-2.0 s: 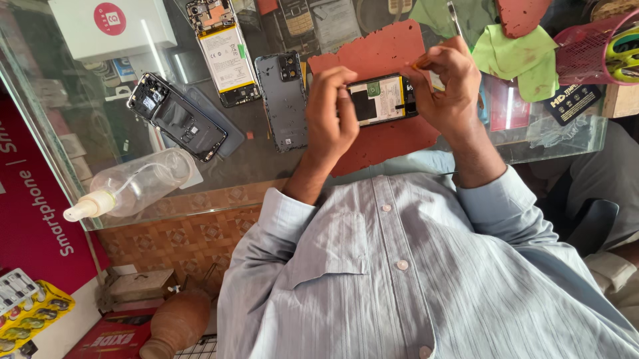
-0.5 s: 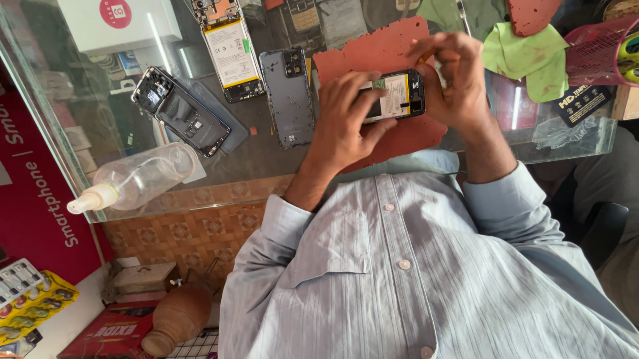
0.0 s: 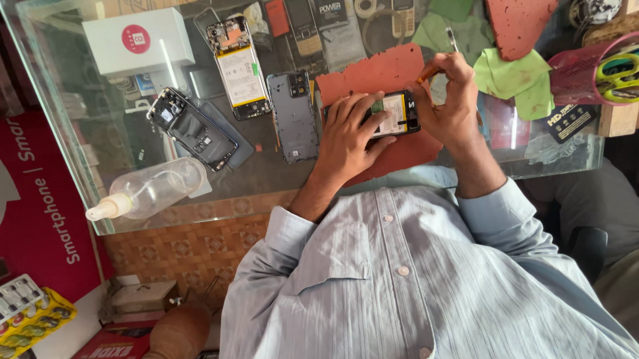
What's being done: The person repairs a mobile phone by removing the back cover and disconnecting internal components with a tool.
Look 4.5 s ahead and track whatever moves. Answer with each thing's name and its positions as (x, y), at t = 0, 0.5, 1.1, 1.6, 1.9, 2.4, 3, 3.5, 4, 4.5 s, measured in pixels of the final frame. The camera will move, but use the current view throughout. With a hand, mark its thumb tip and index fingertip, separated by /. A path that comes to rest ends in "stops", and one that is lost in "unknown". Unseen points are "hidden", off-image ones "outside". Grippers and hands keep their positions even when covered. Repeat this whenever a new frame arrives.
orange screwdriver: (427, 76) (421, 83) (433, 91) (437, 106) (436, 107) (435, 107) (419, 109) (421, 107) (430, 103) (425, 106)
right hand: (414, 79)/(439, 54) (412, 93)/(434, 65) (430, 94)/(451, 76) (427, 118)/(461, 93) (423, 118)/(453, 99) (421, 115)/(454, 94) (416, 128)/(428, 114) (424, 114)/(442, 92) (418, 102)/(447, 79) (412, 114)/(441, 87)

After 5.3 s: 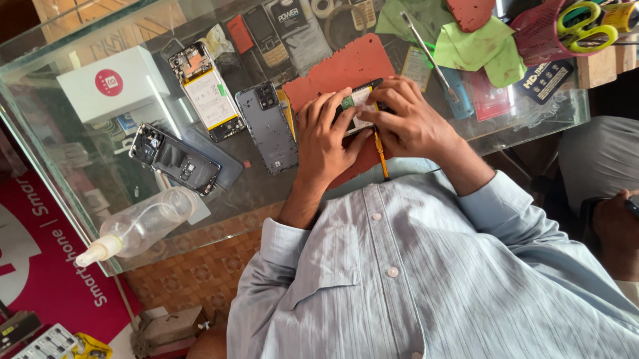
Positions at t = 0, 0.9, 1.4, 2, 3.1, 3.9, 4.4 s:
opened smartphone with exposed battery: (351, 112) (336, 117) (330, 124) (323, 109) (328, 110) (317, 111) (316, 109)
orange screwdriver: (381, 155) (456, 48) (482, 74) (468, 63) stops
metal pry tool: (430, 57) (430, 57) (430, 57) (450, 42) (438, 123) (420, 116) (423, 154)
left hand: (368, 129)/(356, 106) (354, 121)/(324, 89) (308, 112)/(339, 96) (296, 100)/(328, 68) (318, 101)/(279, 83) (316, 102)/(267, 86) (317, 101)/(269, 88)
right hand: (379, 124)/(361, 115) (448, 71)/(461, 58) (429, 74)/(444, 69) (440, 57)/(454, 69) (388, 126)/(393, 118) (381, 122)/(390, 118) (374, 124)/(382, 130)

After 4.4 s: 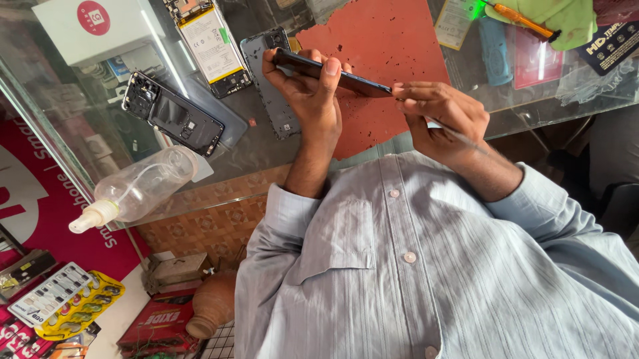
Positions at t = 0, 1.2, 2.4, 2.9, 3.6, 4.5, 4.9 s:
opened smartphone with exposed battery: (334, 74) (223, 90) (331, 69) (329, 68) (329, 69) (336, 73) (330, 73)
metal pry tool: (461, 138) (292, 73) (461, 78) (468, 108) (441, 126) (454, 109) (428, 123)
left hand: (337, 63)/(279, 45) (244, 65)/(169, 66) (327, 59)/(275, 45) (326, 56)/(274, 45) (329, 55)/(281, 47) (337, 59)/(288, 49) (335, 59)/(287, 50)
right hand: (403, 96)/(412, 104) (306, 95)/(316, 89) (420, 81)/(438, 73) (401, 85)/(420, 88) (382, 79)/(399, 95) (391, 89)/(413, 89) (366, 85)/(387, 92)

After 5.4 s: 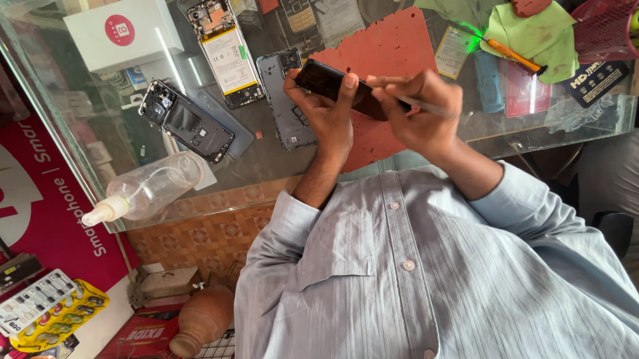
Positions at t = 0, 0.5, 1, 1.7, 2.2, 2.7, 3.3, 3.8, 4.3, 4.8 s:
opened smartphone with exposed battery: (349, 90) (352, 97) (359, 110) (370, 104) (370, 111) (368, 108) (367, 106) (373, 101) (375, 98) (374, 114)
metal pry tool: (421, 104) (443, 87) (518, 137) (464, 194) (498, 175) (515, 156) (490, 105) (463, 117) (423, 153) (499, 104)
left hand: (349, 79)/(302, 66) (363, 93)/(310, 72) (398, 109)/(343, 86) (408, 113)/(354, 97) (407, 121)/(355, 98) (402, 112)/(354, 96) (393, 110)/(361, 97) (376, 97)/(366, 92) (381, 94)/(368, 89) (407, 120)/(366, 105)
right hand: (380, 89)/(403, 95) (387, 88)/(408, 86) (427, 116)/(451, 112) (420, 120)/(448, 150) (418, 120)/(432, 133) (432, 119)/(450, 123) (437, 106)/(460, 99) (441, 107)/(432, 94) (414, 98)/(422, 100) (499, 112)/(474, 98)

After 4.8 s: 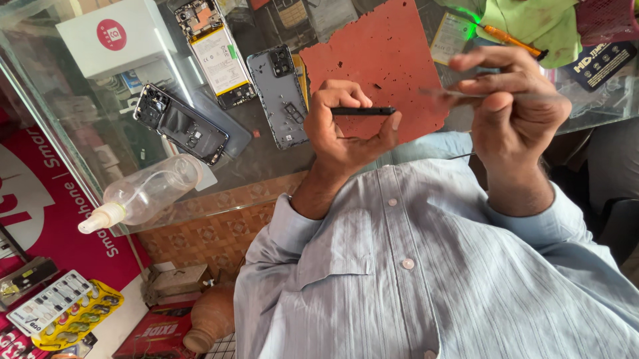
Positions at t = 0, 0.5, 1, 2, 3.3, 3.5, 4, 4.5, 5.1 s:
opened smartphone with exposed battery: (362, 111) (361, 120) (369, 117) (390, 116) (363, 113) (362, 113) (370, 109) (381, 121) (386, 106)
metal pry tool: (489, 95) (495, 140) (508, 160) (541, 145) (528, 128) (521, 135) (474, 157) (505, 174) (447, 197)
left hand: (398, 115)/(353, 103) (401, 123)/(350, 108) (405, 122)/(358, 109) (421, 118)/(377, 108) (400, 112)/(351, 106) (399, 111)/(351, 106) (411, 120)/(357, 107) (429, 140)/(379, 91) (423, 120)/(389, 83)
right hand: (488, 105)/(464, 89) (435, 127)/(446, 126) (425, 129)/(447, 134) (442, 122)/(489, 117) (435, 116)/(469, 111) (427, 118)/(463, 111) (409, 109)/(442, 122) (407, 140)/(443, 136) (397, 135)/(415, 141)

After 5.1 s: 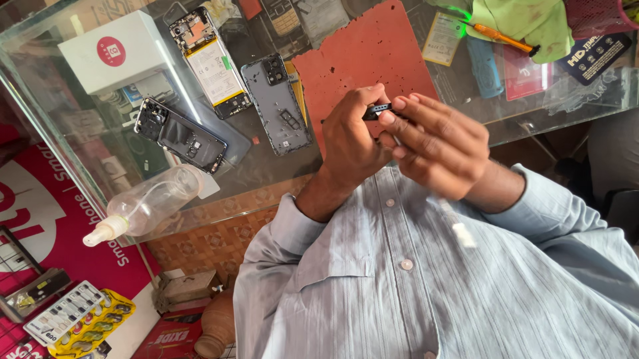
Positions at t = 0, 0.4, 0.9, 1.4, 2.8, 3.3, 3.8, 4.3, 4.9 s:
opened smartphone with exposed battery: (376, 111) (378, 98) (338, 100) (331, 97) (341, 99) (333, 98) (333, 103) (328, 112) (332, 111)
metal pry tool: (439, 199) (514, 80) (478, 87) (457, 157) (480, 130) (447, 157) (397, 179) (466, 95) (406, 49)
black phone mid-frame: hidden hidden hidden hidden hidden hidden (339, 90) (347, 66) (367, 74)
left hand: (414, 123)/(378, 88) (370, 121)/(352, 97) (327, 100)/(316, 72) (343, 94)/(303, 85) (375, 99)/(326, 85) (380, 107)/(334, 92) (373, 107)/(328, 91) (324, 118)/(334, 71) (306, 97)/(341, 53)
right hand: (388, 139)/(405, 144) (438, 86)/(473, 78) (419, 105)/(441, 92) (388, 110)/(411, 121) (397, 107)/(423, 107) (371, 113)/(406, 120) (360, 110)/(381, 130) (412, 62)/(425, 65) (398, 65)/(416, 69)

